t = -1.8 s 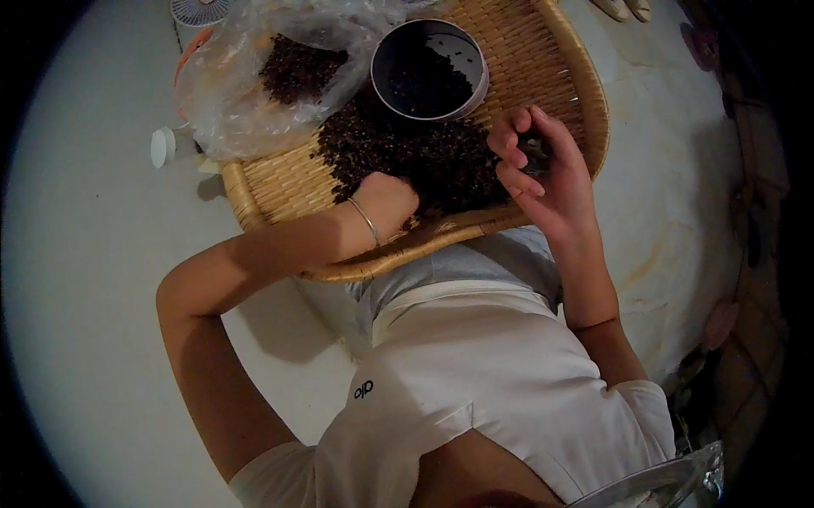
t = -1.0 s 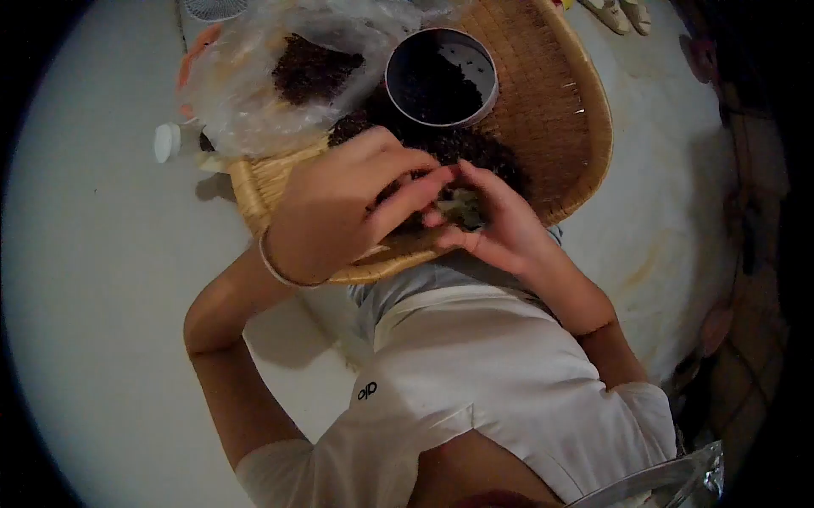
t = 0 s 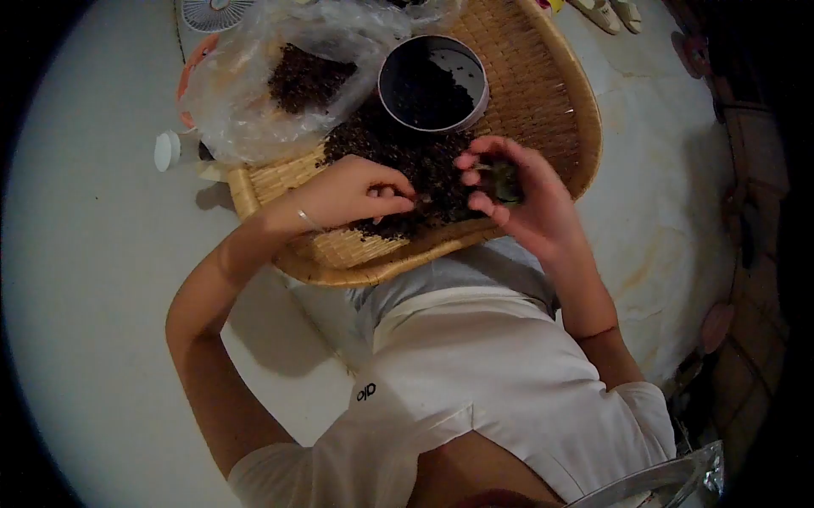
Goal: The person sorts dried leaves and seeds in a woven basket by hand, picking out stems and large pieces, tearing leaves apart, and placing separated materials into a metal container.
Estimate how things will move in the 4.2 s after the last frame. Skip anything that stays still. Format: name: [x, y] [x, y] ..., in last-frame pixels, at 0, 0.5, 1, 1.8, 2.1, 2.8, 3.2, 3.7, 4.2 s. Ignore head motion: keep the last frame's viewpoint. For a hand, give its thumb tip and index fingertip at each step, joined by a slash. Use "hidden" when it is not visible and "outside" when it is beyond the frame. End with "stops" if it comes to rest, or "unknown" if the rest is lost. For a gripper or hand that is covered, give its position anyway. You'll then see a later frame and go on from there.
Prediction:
handful of dried green leaves: [501, 182] [484, 194] [541, 161] [538, 159] [523, 163] [421, 202] [444, 38] hidden hidden
left hand: [403, 209]/[405, 201] [386, 181]/[399, 159] [407, 207]/[404, 201] [407, 201]/[406, 198] [387, 201]/[386, 213] [362, 205]/[363, 193] [300, 241]/[308, 246] [306, 266]/[302, 279] [292, 299]/[295, 307]
right hand: [516, 141]/[476, 147] [500, 150]/[451, 164] [559, 125]/[526, 117] [553, 125]/[522, 120] [539, 127]/[507, 125] [430, 156]/[382, 170] outside outside [453, 216]/[415, 209]

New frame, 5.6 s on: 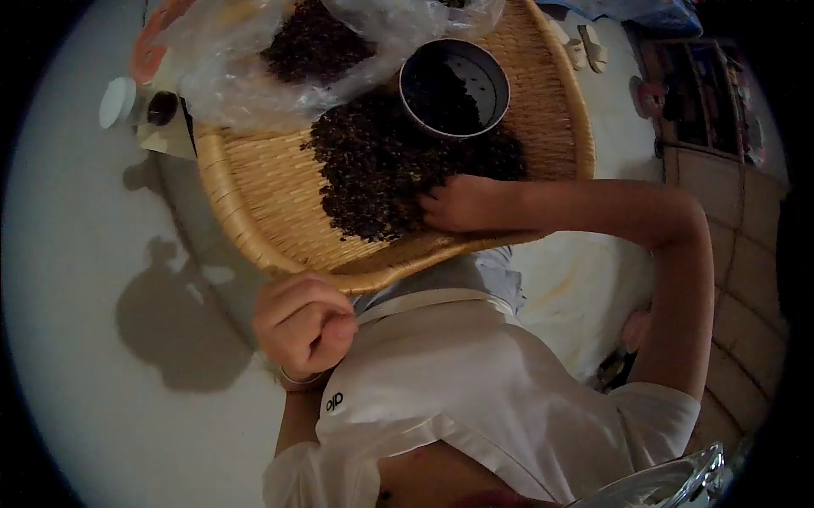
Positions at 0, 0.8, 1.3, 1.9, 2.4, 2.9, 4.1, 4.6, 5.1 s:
pair of dried leaf pieces: hidden [434, 198] [382, 205] [384, 214] [402, 208] [420, 203] hidden hidden hidden
large dark green dried leaf: hidden hidden hidden hidden hidden [483, 171] [450, 188] [441, 182] [461, 210]
left hand: [357, 310]/[337, 318] [403, 187]/[434, 155] [356, 196]/[386, 154] [354, 205]/[382, 160] unknown
right hand: [450, 217]/[442, 211] [455, 196]/[444, 189] [476, 206]/[469, 194] [479, 215]/[473, 211] [486, 204]/[474, 195] [501, 165]/[482, 168] [473, 207]/[460, 170] [496, 191]/[476, 169] [491, 187]/[486, 181]

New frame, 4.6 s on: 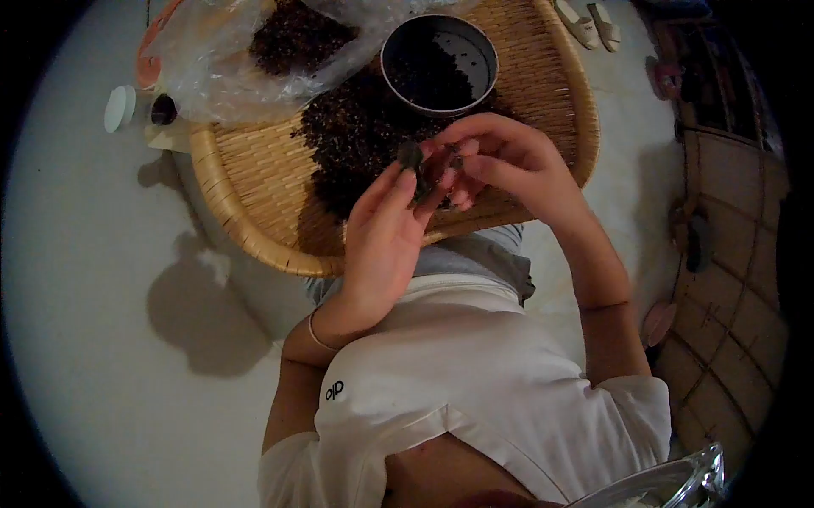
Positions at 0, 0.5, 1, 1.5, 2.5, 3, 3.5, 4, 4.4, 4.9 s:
large dark green dried leaf: [410, 156] [433, 185] [455, 190] [468, 220] [394, 85] hidden hidden hidden hidden hidden
small stem with dark seeds: hidden hidden hidden hidden hidden [548, 122] [468, 123] [471, 117] [463, 62] [460, 48]
left hand: [406, 174]/[430, 147] [419, 201]/[445, 177] [435, 209]/[453, 181] [446, 230]/[467, 202] [368, 64]/[421, 71] outside [436, 133]/[456, 101] [431, 123]/[452, 106] [449, 64]/[441, 59] [444, 56]/[437, 51]
right hand: [469, 162]/[448, 139] [456, 155]/[456, 151] [461, 160]/[457, 165] [499, 185]/[478, 187] [543, 102]/[523, 118] [590, 85]/[521, 64] [523, 56]/[423, 66] [502, 50]/[413, 69] [490, 67]/[458, 47] [471, 58]/[465, 52]

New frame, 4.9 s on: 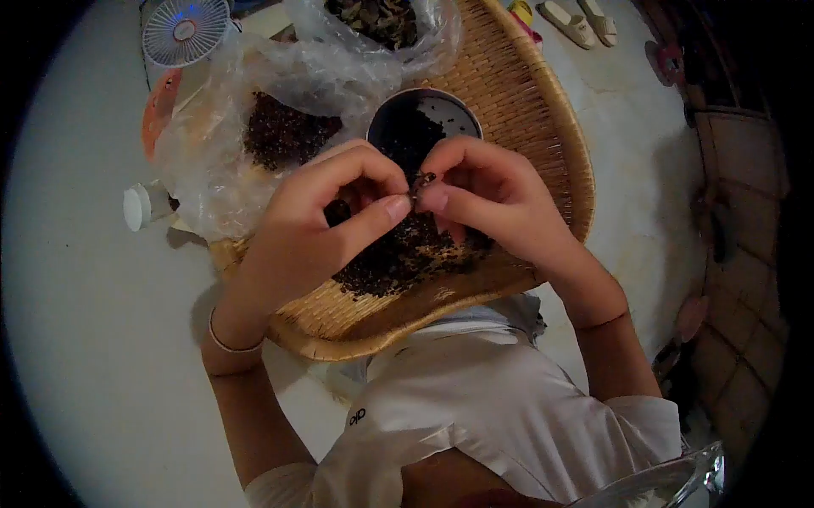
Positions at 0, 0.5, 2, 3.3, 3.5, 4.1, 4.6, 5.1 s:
right hand: [430, 202]/[426, 187] [433, 189]/[428, 183] [445, 161]/[422, 163] [444, 178]/[425, 190] [443, 182]/[425, 190] [439, 186]/[433, 184] [441, 191]/[440, 186] [455, 145]/[449, 136]

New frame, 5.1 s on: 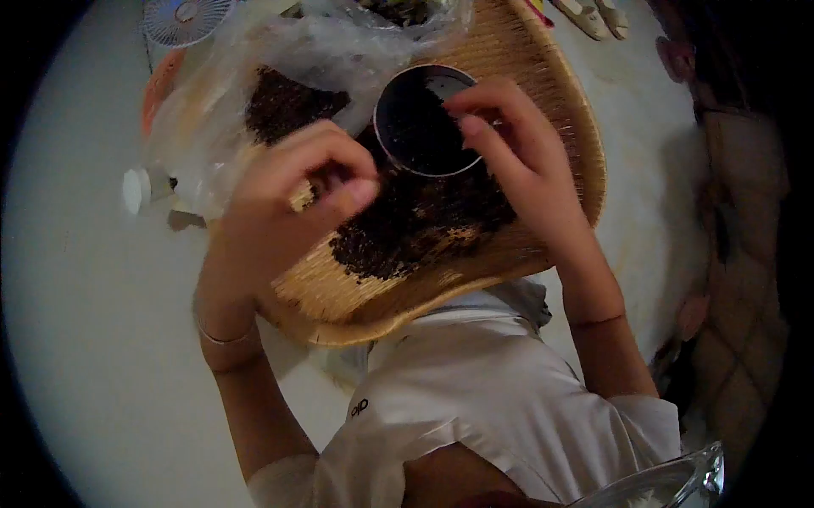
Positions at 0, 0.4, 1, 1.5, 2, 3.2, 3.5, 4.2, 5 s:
small bunch of seeded stems: hidden hidden hidden hidden hidden [436, 286] [460, 274] [574, 240] [576, 229]
dark leaf fragment: hidden hidden hidden hidden hidden [397, 276] [389, 152] hidden hidden
left hand: [369, 188]/[364, 176] [227, 130]/[222, 120] [366, 283]/[370, 267] [397, 270]/[400, 262] [393, 259]/[389, 251] [388, 275]/[394, 267] [384, 148]/[392, 154] [414, 262]/[422, 245] [389, 273]/[386, 259]
right hand: [469, 122]/[462, 113] [475, 288]/[484, 282] [481, 330]/[487, 324] [481, 323]/[489, 314] [484, 311]/[476, 308] [445, 266]/[413, 267] [475, 252]/[440, 254] [591, 226]/[561, 214] [593, 212]/[569, 208]

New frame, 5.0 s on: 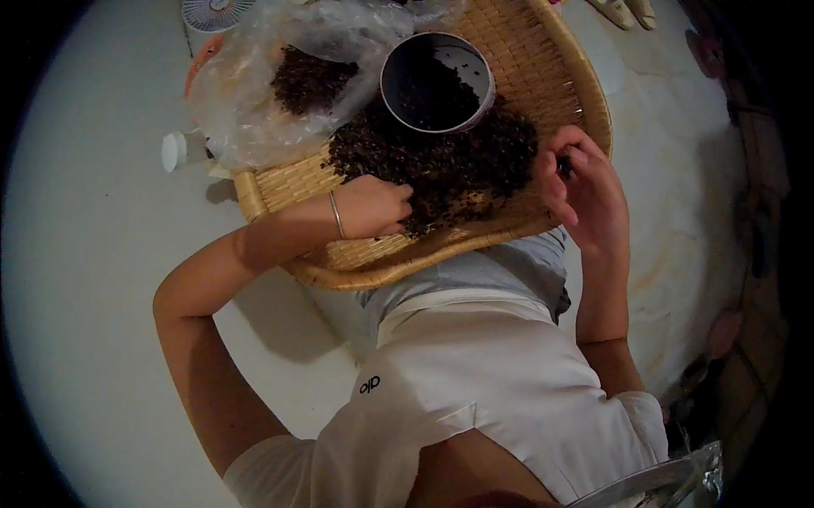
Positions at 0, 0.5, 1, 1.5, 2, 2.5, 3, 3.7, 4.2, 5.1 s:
small bunch of seeded stems: [563, 166] [567, 168] [477, 188] [392, 212] [407, 203] [458, 176] [444, 149] [458, 99] [428, 43] [424, 46]
pale green leaf fragment: hidden hidden [393, 201] [378, 211] [354, 171] hidden hidden hidden hidden hidden
left hand: [396, 228]/[394, 215] [402, 220]/[400, 211] [381, 208]/[380, 204] [362, 217]/[367, 213] [340, 183]/[345, 177] outside [394, 157]/[399, 126] [399, 94]/[397, 75] [370, 63]/[376, 41] [373, 58]/[376, 38]
right hand: [579, 147]/[554, 144] [583, 147]/[559, 146] [431, 185]/[413, 184] [392, 207]/[378, 198] [389, 219]/[383, 209] [471, 183]/[430, 159] [466, 147]/[414, 121] [473, 76]/[444, 94] [424, 54]/[420, 70] [426, 50]/[418, 60]

